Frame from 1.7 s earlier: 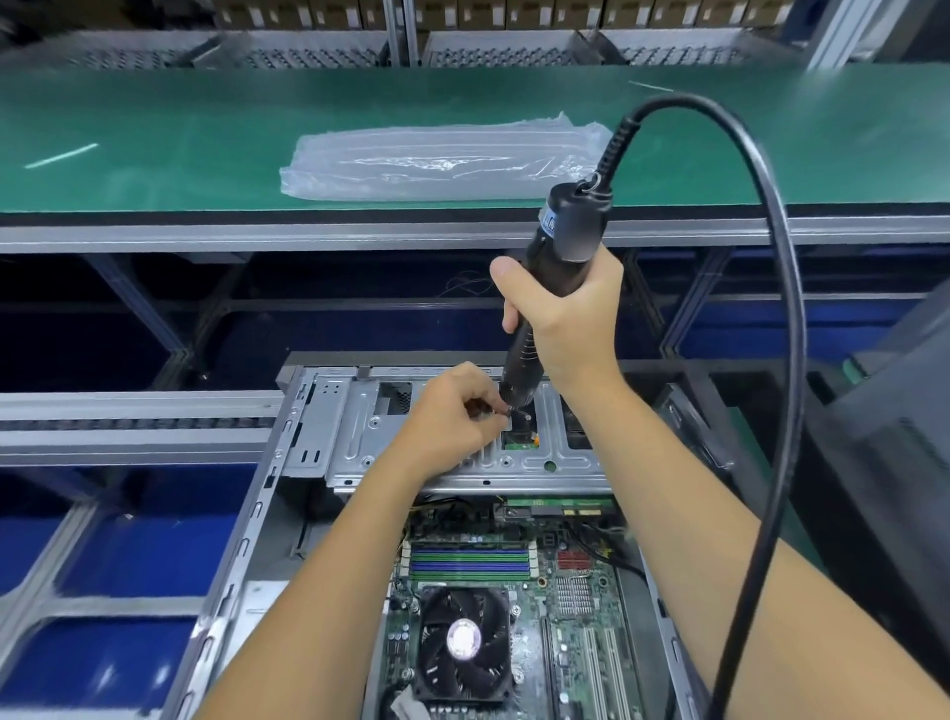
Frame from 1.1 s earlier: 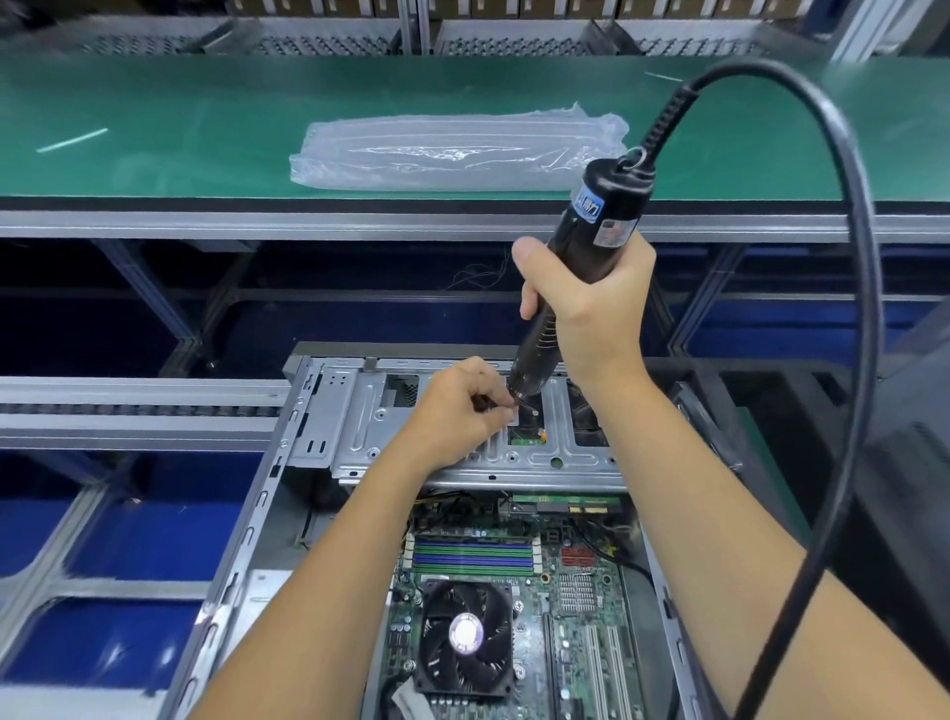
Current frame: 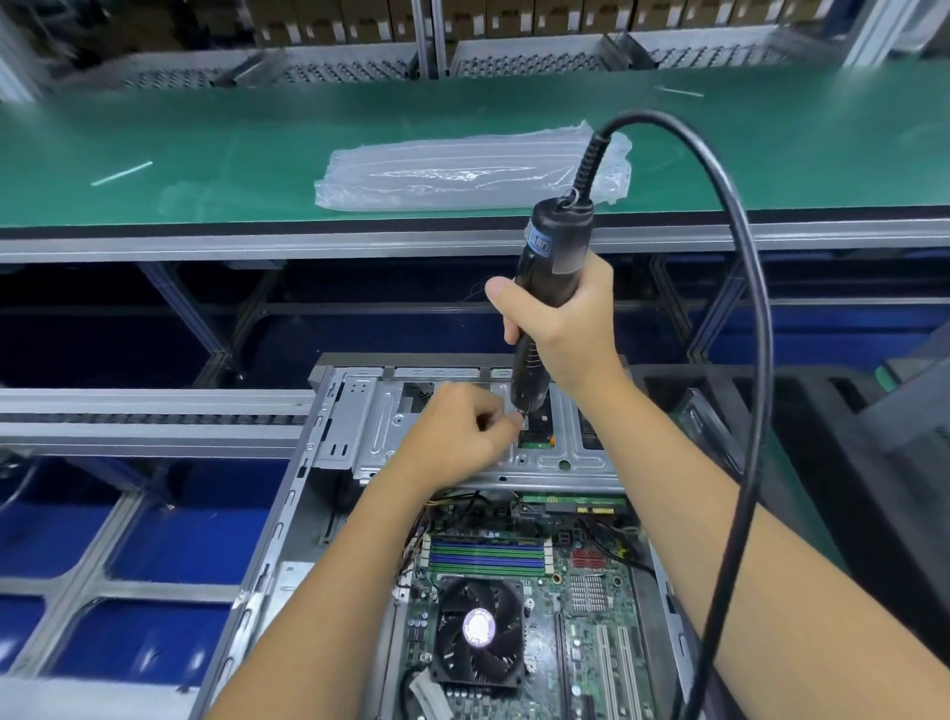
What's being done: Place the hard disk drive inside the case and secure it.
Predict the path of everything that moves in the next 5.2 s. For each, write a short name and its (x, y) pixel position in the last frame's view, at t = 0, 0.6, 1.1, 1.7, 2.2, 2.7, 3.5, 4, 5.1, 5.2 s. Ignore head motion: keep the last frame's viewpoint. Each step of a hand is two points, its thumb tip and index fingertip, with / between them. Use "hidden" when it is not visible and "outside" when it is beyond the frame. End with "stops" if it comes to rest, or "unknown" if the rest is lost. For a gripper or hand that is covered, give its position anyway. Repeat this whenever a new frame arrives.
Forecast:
black corded electric screwdriver: (546, 303) (559, 303) (563, 283) (577, 280) (563, 291) (564, 294) (568, 293) (571, 276) (566, 289) (564, 287)
left hand: (519, 415)/(487, 442) (561, 497)/(567, 503) (557, 501)/(560, 502) (559, 502)/(558, 497) (558, 503)/(556, 499) (561, 503)/(559, 498) (525, 413)/(525, 411) (513, 409)/(526, 415) (549, 554)/(503, 566) (554, 536)/(517, 557)
right hand: (494, 281)/(517, 301) (511, 270)/(535, 280) (511, 252)/(539, 265) (524, 246)/(550, 258) (512, 260)/(537, 271) (515, 262)/(538, 273) (521, 260)/(541, 276) (523, 241)/(545, 259) (518, 251)/(544, 263) (516, 250)/(540, 264)

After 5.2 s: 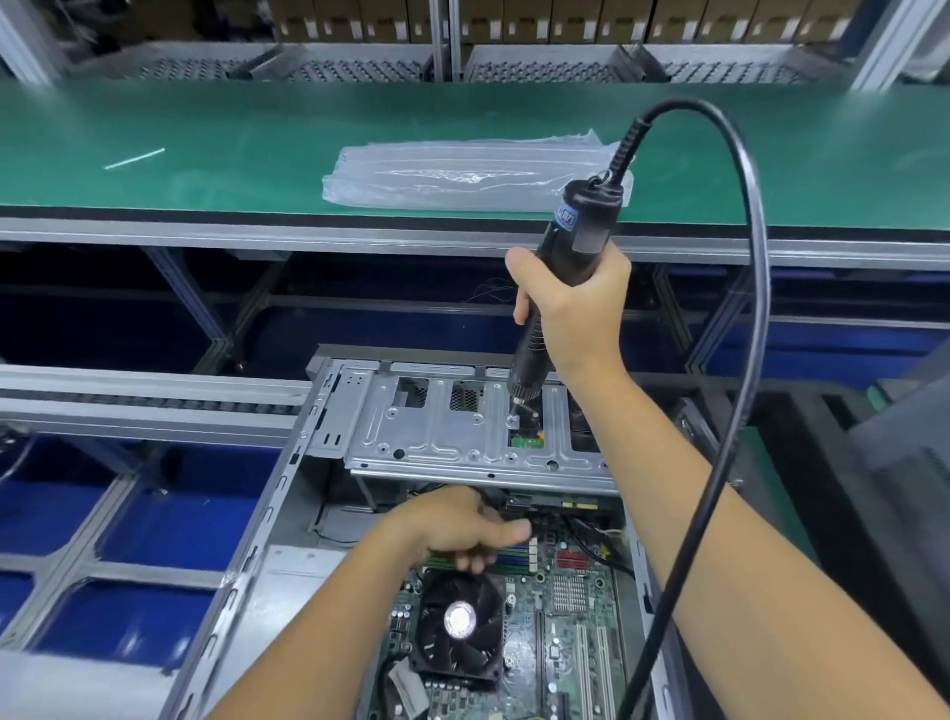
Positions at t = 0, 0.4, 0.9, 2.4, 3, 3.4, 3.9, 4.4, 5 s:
black corded electric screwdriver: (558, 290) (553, 295) (550, 297) (535, 314) outside (848, 564) (805, 573) (821, 549) outside
left hand: (537, 534)/(501, 552) (544, 501)/(546, 512) (546, 499)/(546, 508) (550, 498)/(546, 530) (779, 481)/(761, 507) (731, 478)/(721, 483) (716, 510)/(709, 519) (715, 503)/(722, 510) (732, 395)/(755, 397)
right hand: (513, 251)/(536, 265) (510, 261)/(530, 276) (508, 262)/(525, 280) (489, 286)/(507, 311) (938, 342)/outside (795, 494)/(824, 508) (756, 523)/(770, 525) (775, 505)/(793, 509) (943, 292)/outside

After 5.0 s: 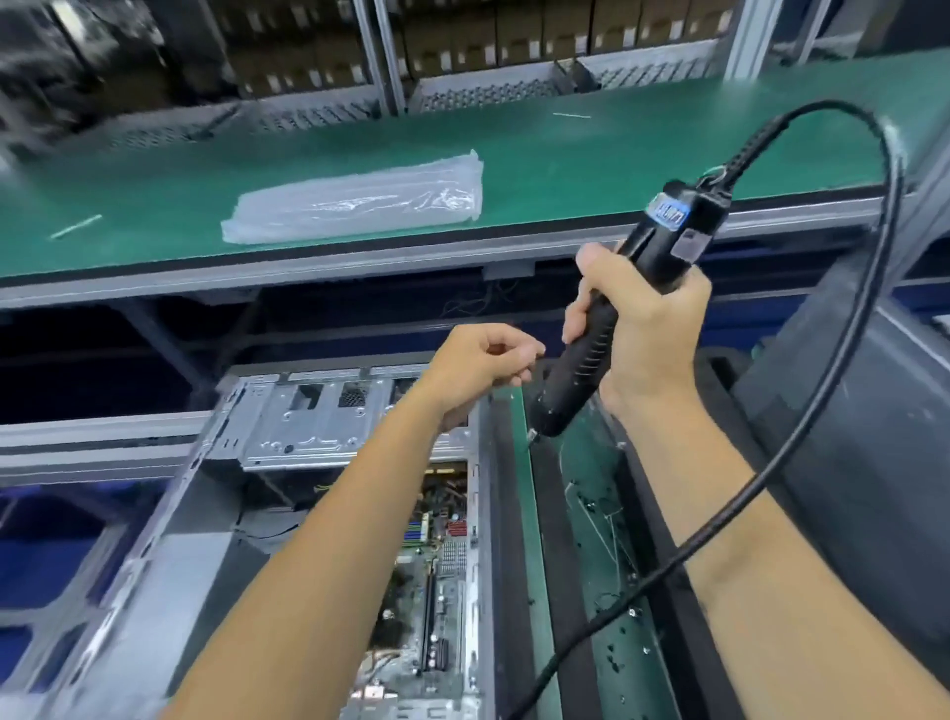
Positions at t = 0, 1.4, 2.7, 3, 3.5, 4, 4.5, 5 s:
black corded electric screwdriver: (617, 307) (454, 258) (446, 292) (456, 293) (443, 297) (435, 298) (527, 290) (713, 447)
left hand: (531, 359)/(541, 358) (447, 387)/(455, 376) (457, 398)/(461, 392) (455, 397)/(462, 390) (454, 399)/(460, 394) (459, 402)/(460, 396) (463, 399)/(464, 407) (477, 388)/(480, 386)
right hand: (575, 253)/(605, 276) (420, 211)/(446, 223) (412, 267)/(429, 282) (419, 268)/(437, 289) (401, 277)/(425, 303) (398, 287)/(413, 303) (484, 246)/(502, 265) (679, 390)/(697, 413)

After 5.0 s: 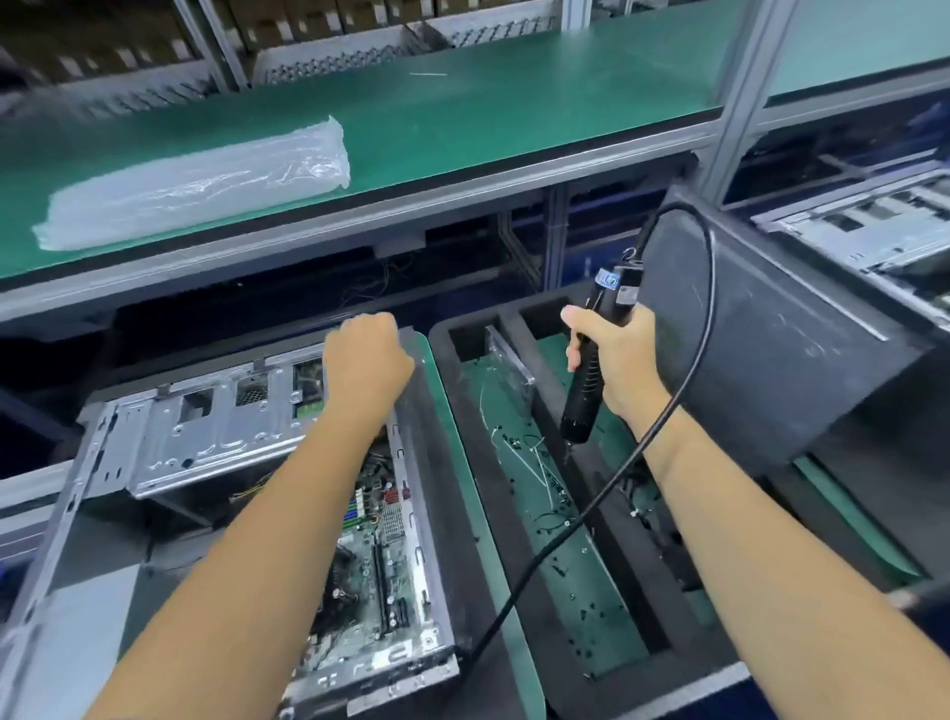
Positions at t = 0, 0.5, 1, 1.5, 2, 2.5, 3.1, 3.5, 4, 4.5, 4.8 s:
black corded electric screwdriver: (598, 353) (599, 394) (581, 385) (596, 376) (598, 374) (595, 371) (601, 361) (589, 329) (348, 203) (199, 252) (201, 269)
left hand: (380, 352)/(383, 350) (515, 427)/(521, 423) (518, 428)/(525, 431) (517, 433)/(518, 432) (544, 472)/(544, 467) (566, 507)/(565, 499) (554, 486)/(555, 488) (540, 425)/(555, 432) (324, 368)/(333, 358) (249, 398)/(240, 393) (276, 406)/(262, 403)
right hand: (562, 310)/(580, 327) (561, 366)/(580, 381) (545, 363)/(560, 377) (559, 352)/(579, 366) (561, 348)/(579, 360) (561, 345)/(572, 359) (562, 332)/(584, 342) (554, 290)/(570, 306) (283, 156)/(323, 169) (131, 207)/(169, 221) (136, 228)/(173, 244)

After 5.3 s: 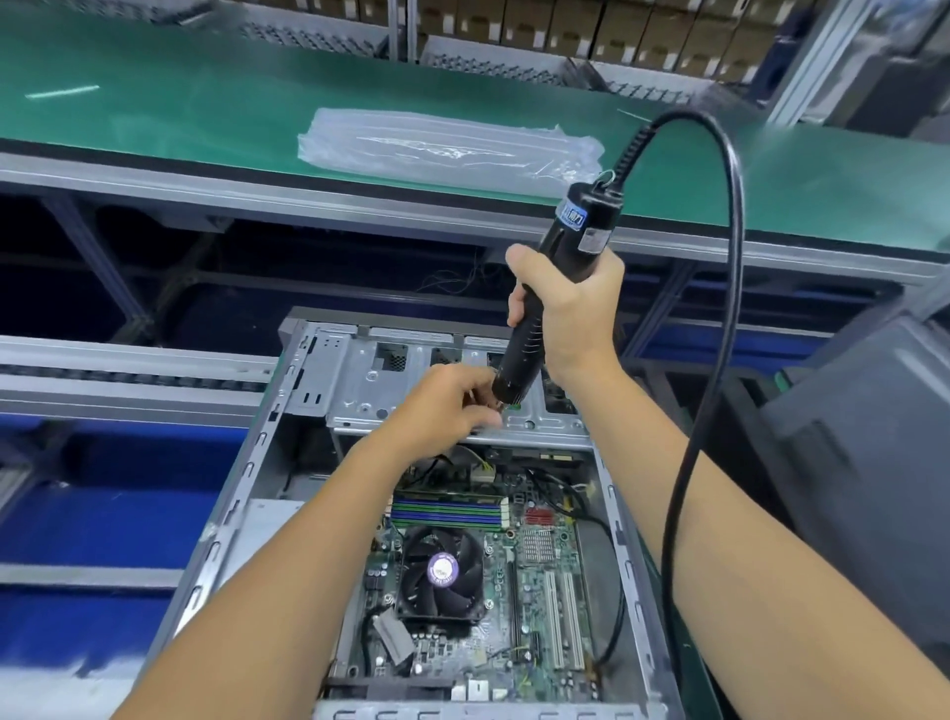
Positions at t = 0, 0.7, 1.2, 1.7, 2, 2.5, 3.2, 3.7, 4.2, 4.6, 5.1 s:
black corded electric screwdriver: (551, 294) (536, 287) (541, 293) (529, 298) (527, 299) (648, 246) (722, 301) (585, 291) (545, 296) (547, 295) (539, 299)
left hand: (498, 417)/(501, 410) (490, 411)/(488, 411) (488, 408)/(490, 413) (487, 411)/(482, 418) (489, 413)/(486, 417) (492, 415)/(492, 417) (502, 410)/(501, 419) (490, 406)/(493, 415) (465, 410)/(499, 419) (490, 409)/(491, 408) (488, 411)/(486, 415)
right hand: (509, 249)/(534, 276) (494, 253)/(520, 275) (498, 261)/(524, 280) (484, 269)/(507, 287) (483, 274)/(502, 288) (593, 200)/(629, 222) (803, 188)/(730, 257) (628, 224)/(580, 250) (498, 248)/(530, 285) (505, 250)/(522, 284) (499, 251)/(513, 292)

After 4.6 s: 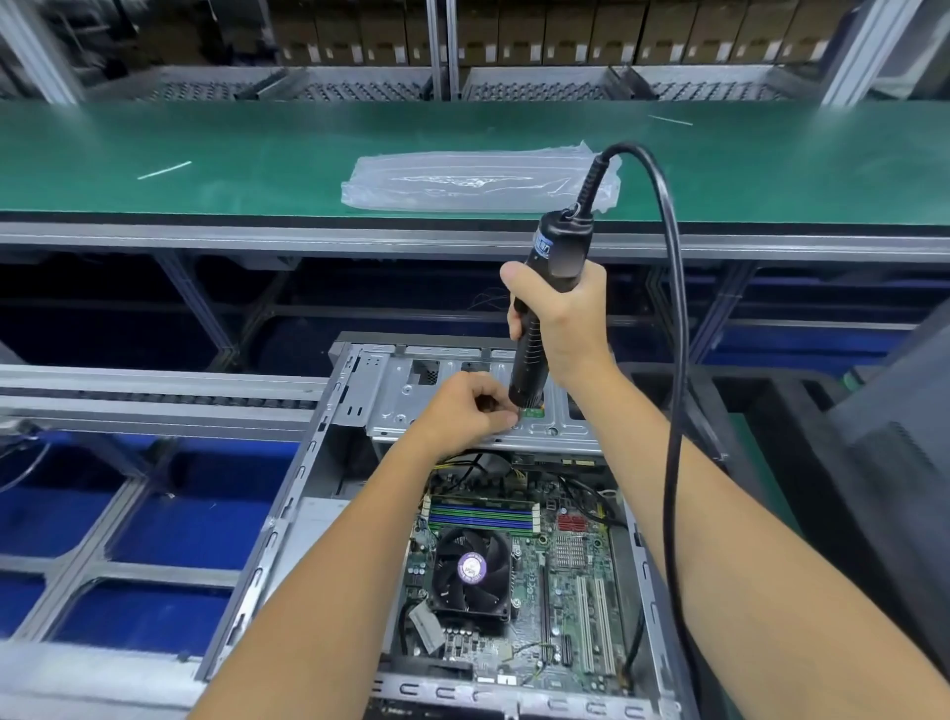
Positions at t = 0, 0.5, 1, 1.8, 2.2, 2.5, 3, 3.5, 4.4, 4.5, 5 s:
black corded electric screwdriver: (545, 307) (539, 311) (536, 311) (523, 315) (538, 312) (539, 308) (539, 307) (542, 308) (538, 312) (532, 315) (569, 278)
left hand: (512, 416)/(511, 415) (512, 418)/(508, 421) (514, 418)/(513, 423) (503, 411)/(504, 416) (510, 416)/(512, 426) (527, 429)/(516, 425) (527, 425)/(517, 424) (526, 425)/(516, 423) (495, 419)/(513, 425) (499, 421)/(514, 425) (519, 425)/(516, 421)
right hand: (504, 270)/(521, 298) (499, 271)/(516, 306) (493, 269)/(515, 299) (481, 292)/(502, 313) (491, 275)/(514, 307) (566, 238)/(505, 275) (562, 251)/(513, 273) (563, 259)/(501, 276) (500, 288)/(519, 300) (489, 288)/(513, 304) (518, 245)/(546, 269)

